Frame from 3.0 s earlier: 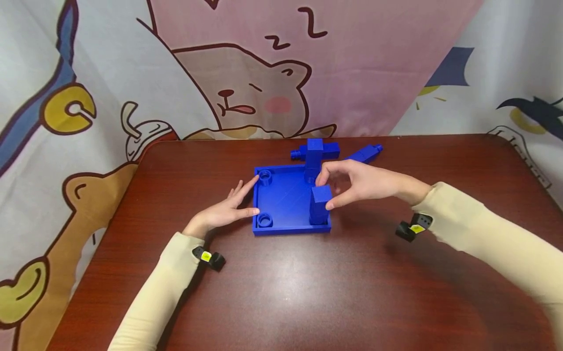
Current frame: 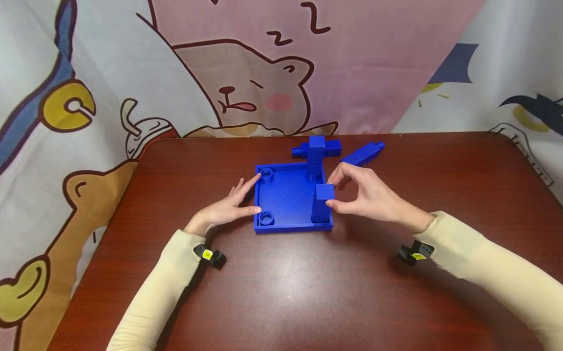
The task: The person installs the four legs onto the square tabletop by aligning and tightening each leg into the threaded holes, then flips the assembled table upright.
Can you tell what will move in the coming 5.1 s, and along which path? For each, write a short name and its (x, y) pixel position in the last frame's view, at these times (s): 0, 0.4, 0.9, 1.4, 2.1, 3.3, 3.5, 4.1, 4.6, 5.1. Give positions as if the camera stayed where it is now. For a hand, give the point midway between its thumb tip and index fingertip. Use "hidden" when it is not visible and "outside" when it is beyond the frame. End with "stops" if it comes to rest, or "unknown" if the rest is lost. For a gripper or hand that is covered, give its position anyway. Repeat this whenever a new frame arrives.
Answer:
blue square table leg: (363, 154) (363, 154) (363, 154) (363, 154) (363, 154) (361, 157) (361, 157) (357, 162) (354, 163) (345, 171)
right hand: (335, 196) (336, 193) (336, 193) (349, 177) (354, 160) (357, 159) (356, 160) (351, 165) (350, 164) (343, 167)

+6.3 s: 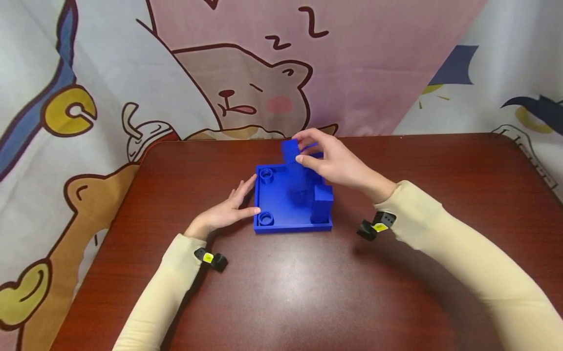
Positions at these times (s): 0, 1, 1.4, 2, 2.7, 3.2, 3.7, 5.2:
blue square table leg: (294, 164) (261, 154) (262, 157) stops
right hand: (301, 150) (270, 138) (269, 143) (263, 145) (259, 148) (270, 148) (262, 142) (264, 148)

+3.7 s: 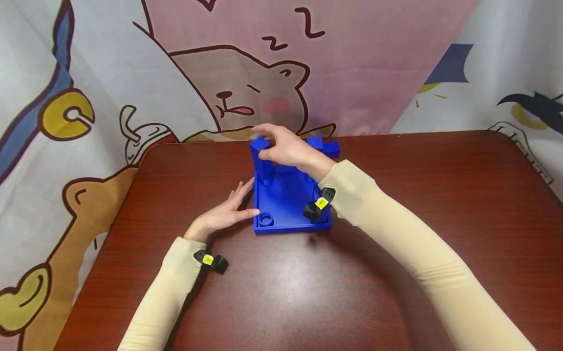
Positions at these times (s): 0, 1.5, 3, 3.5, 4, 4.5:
right hand: (260, 143) (263, 148) (266, 149) (257, 145) (260, 148) (266, 152)

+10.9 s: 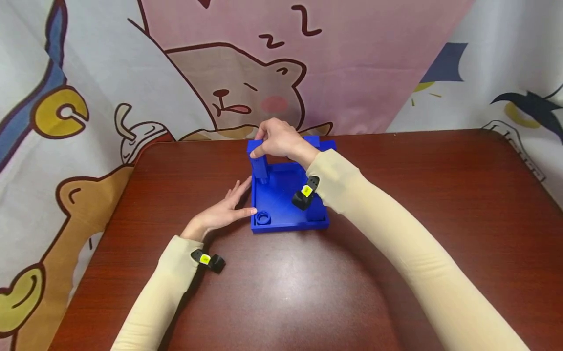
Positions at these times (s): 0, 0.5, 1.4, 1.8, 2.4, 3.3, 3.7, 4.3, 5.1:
right hand: (260, 149) (261, 150) (269, 134) (281, 131) (303, 126) (330, 131) (334, 138) (333, 143) (336, 146)

